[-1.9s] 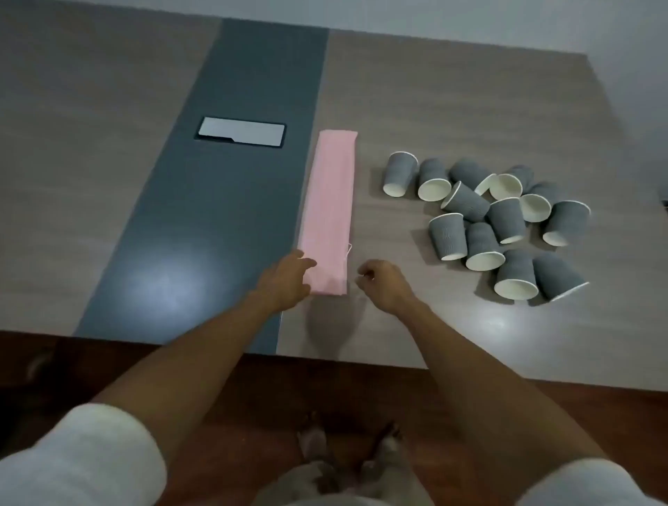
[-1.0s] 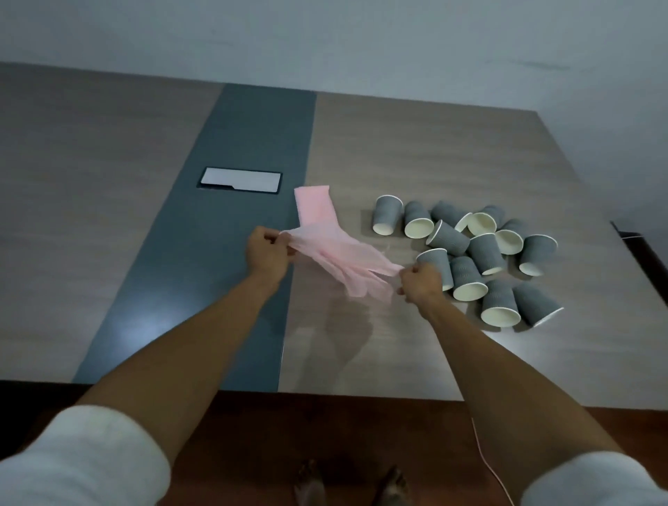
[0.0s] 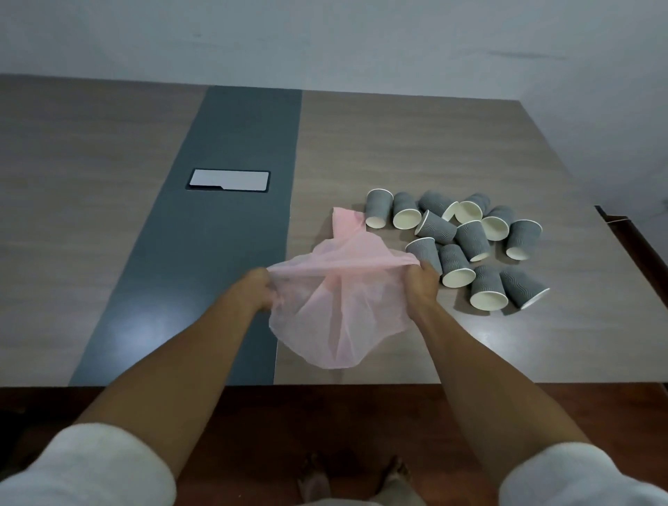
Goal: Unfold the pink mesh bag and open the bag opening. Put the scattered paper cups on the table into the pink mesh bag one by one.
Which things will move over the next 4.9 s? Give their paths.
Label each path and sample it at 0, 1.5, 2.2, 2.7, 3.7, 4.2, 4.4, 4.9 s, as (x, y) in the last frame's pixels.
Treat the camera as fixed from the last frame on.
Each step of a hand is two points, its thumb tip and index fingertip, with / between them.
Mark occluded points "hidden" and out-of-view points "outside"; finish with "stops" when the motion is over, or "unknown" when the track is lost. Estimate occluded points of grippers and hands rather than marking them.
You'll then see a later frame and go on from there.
pink mesh bag: (339, 295) (352, 276) (345, 263) (356, 245) (350, 230) (346, 229) (345, 227) (347, 219)
gray ribbed paper cup: (378, 208) (378, 208) (378, 208) (378, 208) (378, 208) (378, 208) (378, 208) (373, 177)
gray ribbed paper cup: (406, 211) (406, 211) (406, 211) (406, 211) (434, 169) (367, 211) stops
left hand: (271, 285)/(278, 288) (328, 217)/(313, 211) (289, 227)/(294, 232) (290, 223)/(290, 200) (331, 241)/(306, 199) (340, 241)/(306, 202) (336, 245)/(303, 203) (337, 233)/(308, 187)
right hand: (407, 269)/(400, 265) (373, 260)/(412, 262) (409, 252)/(412, 255) (421, 231)/(411, 233) (430, 173)/(428, 172) (382, 203)/(379, 210) (394, 194)/(389, 185) (395, 174)/(396, 182)

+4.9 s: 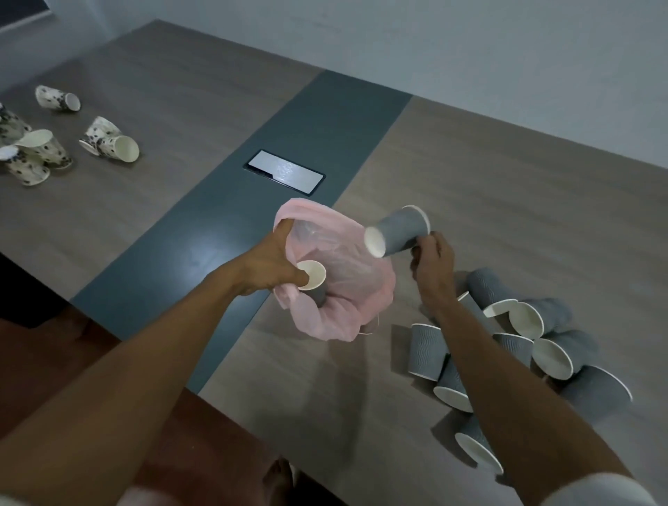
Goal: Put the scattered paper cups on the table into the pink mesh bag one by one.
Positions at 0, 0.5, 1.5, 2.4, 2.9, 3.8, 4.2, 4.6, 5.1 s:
pink mesh bag: (336, 269) (335, 263) (327, 260) (316, 273) (314, 277) (304, 272) (347, 198) (380, 241) (379, 251)
gray ribbed paper cup: (398, 231) (329, 246) (341, 276) (341, 276) (341, 276) (341, 276) hidden hidden hidden
gray ribbed paper cup: (472, 310) (472, 310) (465, 321) (314, 308) (314, 308) (314, 308) hidden hidden hidden
gray ribbed paper cup: (427, 351) (427, 351) (427, 351) (427, 351) (403, 296) (357, 263) stops
gray ribbed paper cup: (455, 385) (455, 385) (455, 385) (455, 385) (455, 385) (455, 385) (455, 385) (455, 385) (396, 332)
left hand: (305, 284)/(304, 218) (310, 278)/(306, 212) (315, 262)/(309, 208) (291, 270)/(289, 224) (256, 259)/(275, 222) (241, 255)/(245, 220) (286, 228)/(271, 184) (326, 254)/(320, 205) (325, 269)/(326, 215)
right hand: (420, 239)/(418, 250) (347, 265)/(346, 259) (448, 302)/(446, 294) (394, 285)/(388, 285) (415, 283)/(413, 287) (358, 285)/(357, 287) (421, 186)/(421, 188) (449, 248)/(446, 239) (396, 341)/(418, 320)

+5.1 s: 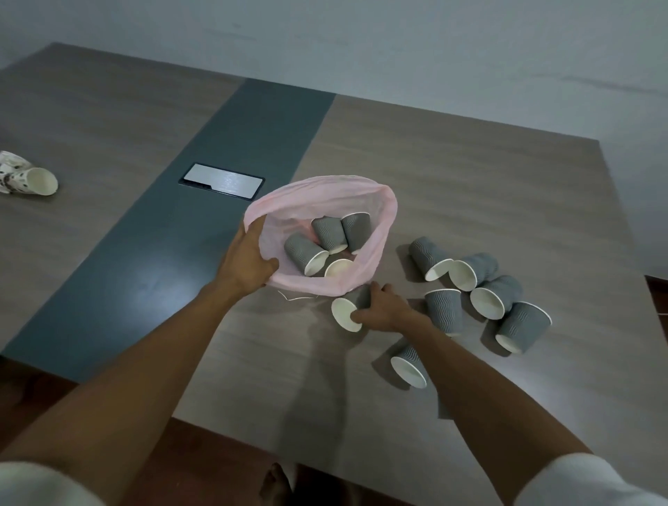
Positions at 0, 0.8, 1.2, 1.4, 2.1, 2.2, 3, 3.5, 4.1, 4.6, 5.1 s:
pink mesh bag: (322, 236) (331, 236) (338, 233) (340, 232) (341, 237) (342, 238) (343, 239) (346, 247) (345, 271) (333, 293) (320, 283)
gray ribbed paper cup: (430, 258) (430, 258) (427, 260) (429, 252) (327, 284) (327, 284) (327, 284) (327, 284) (327, 284) hidden hidden
gray ribbed paper cup: (473, 271) (473, 271) (473, 271) (473, 271) (473, 271) (473, 271) (417, 221) (366, 282) stops
gray ribbed paper cup: (353, 309) (320, 224) (320, 224) (320, 224) (320, 224) (320, 224) (320, 224) (320, 224) (320, 224) hidden hidden
gray ribbed paper cup: (411, 365) (411, 365) (411, 365) (411, 365) (411, 365) (411, 365) (411, 365) (411, 365) (421, 379) (312, 299) (427, 256)
left hand: (274, 262)/(265, 211) (301, 260)/(293, 197) (304, 255)/(294, 198) (307, 255)/(296, 198) (307, 263)/(296, 204) (308, 261)/(300, 201) (325, 270)/(306, 209) (326, 279)/(311, 217) (331, 312)/(314, 251) (320, 337)/(302, 260) (279, 302)/(264, 245)
right hand: (353, 316)/(371, 294) (379, 233)/(377, 225) (436, 269)/(419, 243) (445, 250)/(435, 231) (399, 235)/(393, 242) (426, 241)/(427, 233) (438, 219)/(431, 211) (408, 278)/(408, 285) (420, 357)/(410, 347) (346, 297)/(336, 289) (394, 282)/(390, 284)

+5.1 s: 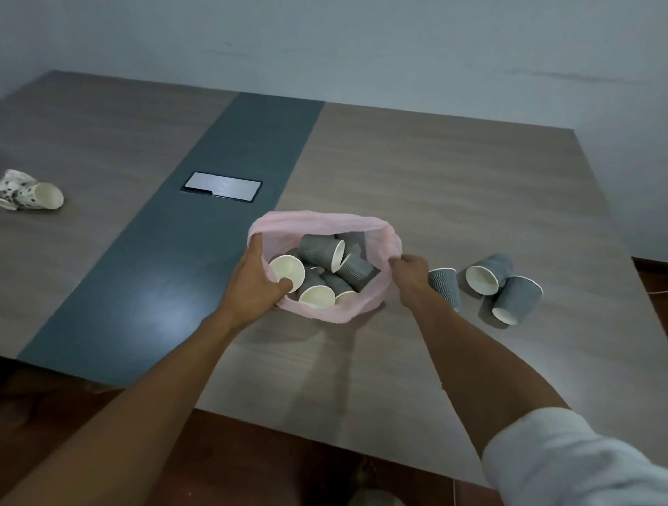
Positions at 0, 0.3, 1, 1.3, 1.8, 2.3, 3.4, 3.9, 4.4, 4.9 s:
pink mesh bag: (325, 265) (334, 223) (441, 206) (448, 222) (449, 225) (449, 227) (458, 229) (460, 217) (455, 215) (454, 219)
gray ribbed paper cup: (488, 274) (488, 274) (488, 274) (489, 277) (536, 220) (431, 232) stops
gray ribbed paper cup: (517, 299) (517, 299) (517, 299) (517, 299) (517, 299) (517, 299) (474, 204) (432, 198) (425, 200) (425, 200)
gray ribbed paper cup: (445, 288) (445, 288) (445, 288) (445, 288) (445, 288) (445, 288) (445, 288) (445, 288) (445, 288) (457, 303)
left hand: (288, 282)/(270, 229) (297, 249)/(273, 190) (416, 238)/(385, 186) (415, 241)/(393, 195) (402, 241)/(398, 199) (408, 244)/(404, 197) (430, 247)/(420, 198) (422, 238)/(423, 178) (424, 223)/(413, 172) (416, 234)/(414, 180)
right hand: (393, 262)/(389, 265) (408, 196)/(405, 201) (498, 205)/(493, 193) (492, 286)/(502, 267) (577, 217)/(562, 222) (518, 235)/(505, 235) (487, 216)/(482, 221) (437, 222)/(427, 221) (468, 288)/(475, 295) (446, 297)/(462, 265)

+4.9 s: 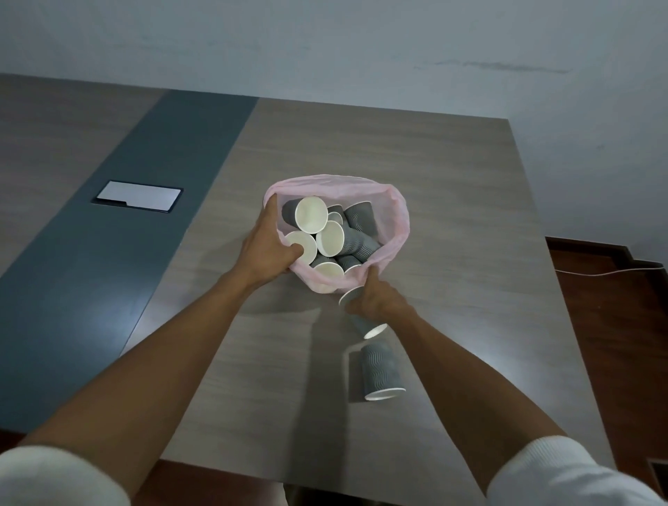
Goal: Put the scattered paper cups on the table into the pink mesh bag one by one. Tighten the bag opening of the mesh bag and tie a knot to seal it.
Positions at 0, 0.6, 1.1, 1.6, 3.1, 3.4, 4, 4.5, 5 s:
pink mesh bag: (337, 232) (335, 229) (338, 228) (345, 245) (333, 232) (338, 235) (349, 226) (346, 227) (340, 239)
gray ribbed paper cup: (363, 313) (365, 202) (362, 210) (380, 224) hidden hidden hidden hidden hidden
gray ribbed paper cup: (381, 371) (381, 371) (381, 371) (382, 373) (382, 219) (384, 219) hidden hidden hidden
left hand: (297, 251)/(293, 193) (302, 235)/(291, 186) (306, 238)/(291, 187) (309, 260)/(305, 215) (290, 240)/(282, 185) (289, 232)/(278, 194) (227, 187)/(231, 162) (212, 155)/(227, 150) (213, 165)/(215, 160)
right hand: (348, 309)/(370, 272) (361, 222)/(375, 216) (364, 236)/(368, 238) (356, 354)/(380, 335) (387, 209)/(400, 199) (398, 236)/(398, 235) (477, 191)/(475, 179) (525, 187)/(523, 183) (502, 191)/(517, 185)

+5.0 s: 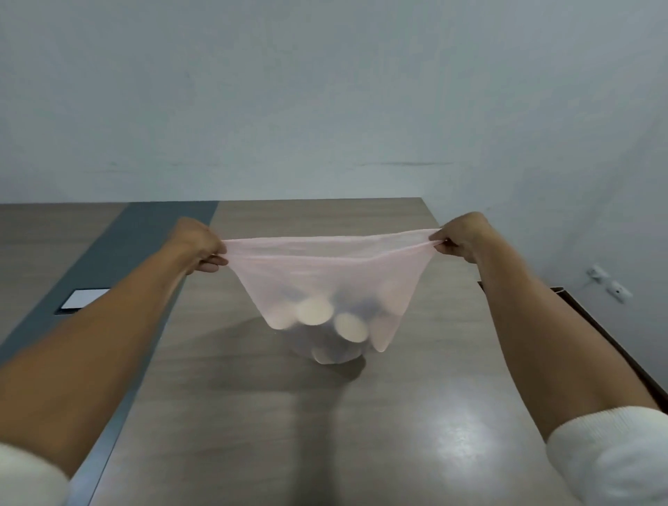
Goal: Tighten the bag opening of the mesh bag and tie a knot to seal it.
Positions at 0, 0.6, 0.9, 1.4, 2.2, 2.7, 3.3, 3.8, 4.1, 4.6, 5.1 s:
pink mesh bag: (330, 294) (335, 301) (340, 291) (342, 310) (324, 315) (321, 315) (326, 321) (332, 329) (329, 331) (330, 340) (327, 344)
left hand: (219, 252)/(218, 249) (241, 265)/(232, 258) (241, 238)/(238, 245) (249, 253)/(248, 255) (230, 238)/(228, 250) (217, 233)/(219, 249) (320, 252)/(325, 248) (325, 270)/(326, 279) (323, 282)/(320, 276) (315, 284)/(316, 303) (313, 301)/(312, 316)
right hand: (434, 241)/(442, 235) (424, 260)/(433, 255) (442, 239)/(445, 252) (454, 264)/(452, 267) (354, 266)/(347, 263) (351, 259)/(353, 264) (352, 256)/(356, 265) (348, 275)/(349, 268) (344, 280)/(352, 295) (343, 302)/(342, 304) (335, 306)/(336, 303)

